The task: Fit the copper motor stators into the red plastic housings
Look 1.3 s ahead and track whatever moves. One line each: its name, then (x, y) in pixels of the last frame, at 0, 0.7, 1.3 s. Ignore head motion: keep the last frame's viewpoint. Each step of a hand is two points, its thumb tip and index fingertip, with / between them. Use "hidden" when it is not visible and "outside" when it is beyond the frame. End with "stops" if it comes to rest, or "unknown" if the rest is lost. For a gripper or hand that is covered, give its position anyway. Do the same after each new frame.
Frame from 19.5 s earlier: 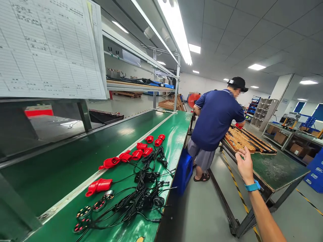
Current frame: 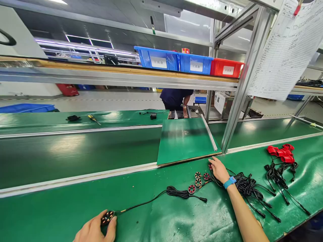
right hand: (213, 164)/(208, 160) (207, 172)/(198, 169) (193, 183)/(190, 180)

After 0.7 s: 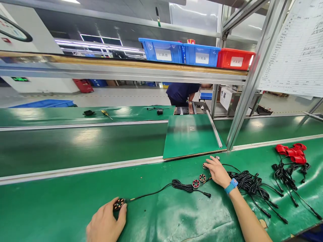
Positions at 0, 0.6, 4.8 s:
right hand: (211, 168)/(203, 165) (198, 178)/(195, 175) unknown

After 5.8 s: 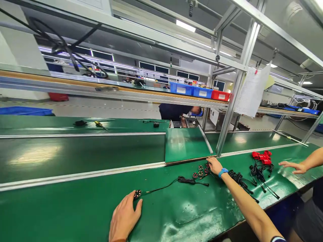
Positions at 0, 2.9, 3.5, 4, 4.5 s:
left hand: (138, 198)/(135, 192) (132, 177)/(115, 178) (138, 175)/(130, 172) (138, 175)/(128, 172) (137, 174)/(127, 171)
right hand: (208, 159)/(209, 156) (117, 201)/(117, 182) (106, 195)/(114, 171) (105, 197)/(114, 172) (105, 200)/(116, 172)

